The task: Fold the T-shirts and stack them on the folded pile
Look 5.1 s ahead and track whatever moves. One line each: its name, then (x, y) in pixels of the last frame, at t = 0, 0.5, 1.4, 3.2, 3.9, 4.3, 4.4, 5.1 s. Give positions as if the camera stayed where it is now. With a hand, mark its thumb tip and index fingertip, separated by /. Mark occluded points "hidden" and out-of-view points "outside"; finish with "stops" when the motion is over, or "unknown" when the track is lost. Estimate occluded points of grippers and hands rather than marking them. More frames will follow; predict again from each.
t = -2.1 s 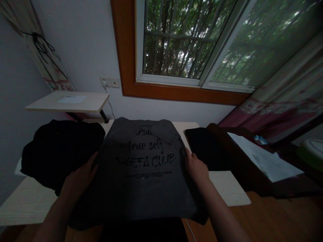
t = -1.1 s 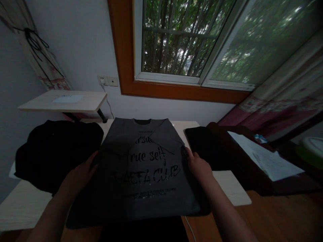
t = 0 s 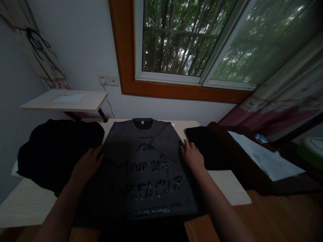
dark gray printed T-shirt: (140, 172) (141, 173) (143, 175) (127, 179) (129, 177) (125, 173) (122, 174) (125, 173)
left hand: (101, 156)/(101, 147) (104, 154)/(104, 147) (105, 155)/(105, 145) (125, 137)/(127, 134) (123, 136)/(119, 125) (119, 133)/(114, 121) (118, 134)/(113, 123) (114, 145)/(108, 136)
right hand: (183, 148)/(185, 141) (183, 148)/(188, 142) (182, 150)/(181, 142) (124, 168)/(119, 151) (144, 192)/(146, 183) (120, 186)/(117, 186) (127, 171)/(124, 174) (143, 152)/(145, 143)

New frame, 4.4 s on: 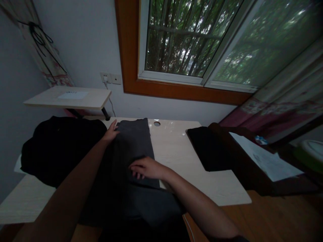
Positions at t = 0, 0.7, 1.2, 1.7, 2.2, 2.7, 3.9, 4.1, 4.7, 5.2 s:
dark gray printed T-shirt: (126, 171) (129, 170) (141, 172) (146, 170) (146, 172) (145, 172) (143, 165) (143, 167) (140, 170) (140, 170)
left hand: (121, 132)/(116, 120) (117, 142)/(112, 133) (132, 142)/(130, 132) (135, 138)/(133, 129) (132, 153)/(132, 140) (126, 143)/(124, 136) (136, 125)/(132, 117) (135, 124)/(132, 117) (145, 134)/(147, 128) (139, 130)/(141, 123)
right hand: (132, 168)/(129, 171) (146, 150)/(148, 141) (162, 148)/(162, 142) (163, 148)/(165, 139) (165, 167)/(162, 154) (168, 160)/(166, 153) (126, 197)/(122, 185) (125, 202)/(119, 186) (146, 154)/(142, 150) (149, 152)/(148, 144)

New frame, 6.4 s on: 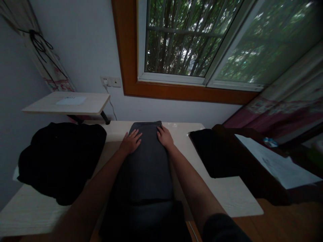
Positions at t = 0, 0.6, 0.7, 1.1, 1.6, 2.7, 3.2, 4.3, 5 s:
dark gray printed T-shirt: (144, 177) (144, 179) (143, 180) (144, 178) (144, 168) (145, 166) (145, 167) (143, 161) (142, 166)
left hand: (139, 140)/(142, 135) (129, 147)/(128, 140) (128, 150)/(127, 142) (128, 148)/(126, 139) (130, 134)/(128, 129) (130, 135)/(133, 128) (130, 142)/(132, 139) (128, 156)/(125, 142) (114, 182)/(117, 166)
right hand: (158, 132)/(157, 127) (164, 157)/(163, 149) (163, 160)/(162, 153) (163, 149)/(159, 150) (162, 135)/(158, 134) (162, 138)/(159, 137) (164, 149)/(161, 146) (168, 166)/(167, 152) (170, 178)/(168, 160)

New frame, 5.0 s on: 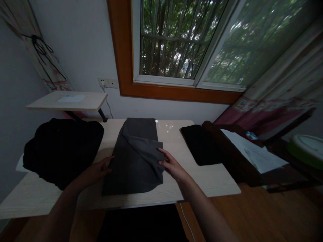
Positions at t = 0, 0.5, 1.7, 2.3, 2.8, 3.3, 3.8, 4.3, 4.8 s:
left hand: (111, 168)/(114, 156) (129, 154)/(140, 141) (118, 169)/(123, 158) (107, 175)/(111, 177) (110, 180)/(116, 176) (109, 186)/(108, 191) (128, 158)/(132, 151) (123, 155)/(123, 146) (112, 169)/(115, 158)
right hand: (160, 163)/(159, 149) (147, 178)/(134, 170) (165, 179)/(161, 177) (166, 192)/(158, 189) (166, 191)/(156, 188) (164, 197)/(157, 198) (148, 157)/(146, 149) (142, 165)/(142, 154) (154, 171)/(150, 160)

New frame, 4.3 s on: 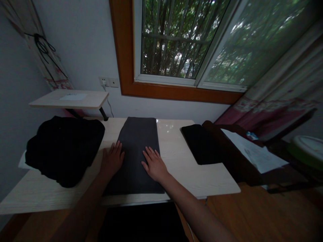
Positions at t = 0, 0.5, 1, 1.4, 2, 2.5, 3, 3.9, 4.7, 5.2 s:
dark gray printed T-shirt: (136, 154) (136, 154) (136, 154) (136, 154) (136, 154) (136, 154) (136, 154) (138, 154) (138, 152) (141, 160)
left hand: (124, 153)/(123, 144) (113, 166)/(116, 156) (113, 176)/(119, 170) (110, 184)/(109, 187) (117, 146)/(117, 144) (122, 135)/(120, 128) (121, 139)/(122, 135) (115, 160)/(124, 153) (110, 170)/(117, 164) (105, 170)/(103, 175)
right hand: (143, 163)/(143, 152) (155, 168)/(151, 158) (150, 167)/(146, 156) (149, 183)/(143, 168) (155, 163)/(152, 157) (154, 163)/(151, 156) (154, 166)/(151, 156) (161, 170)/(156, 162) (165, 168)/(160, 168) (176, 161)/(176, 167)

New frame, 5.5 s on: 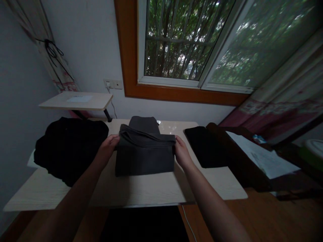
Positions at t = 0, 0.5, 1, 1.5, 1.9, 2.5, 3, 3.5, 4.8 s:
dark gray printed T-shirt: (145, 148) (144, 148) (142, 166) (142, 166) (142, 167) (143, 167) (143, 166) (143, 167) (143, 174)
left hand: (119, 139)/(120, 139) (126, 158)/(121, 144) (118, 174)/(119, 157) (130, 157)/(135, 147) (128, 152)/(127, 147) (129, 149)/(128, 143) (126, 151)/(121, 143) (125, 158)/(120, 147) (125, 158)/(126, 159)
right hand: (172, 138)/(171, 141) (163, 157)/(166, 144) (167, 180)/(162, 165) (165, 160)/(164, 148) (167, 159)/(165, 151) (169, 154)/(170, 148) (165, 155)/(168, 145) (162, 161)/(162, 144) (166, 162)/(163, 166)

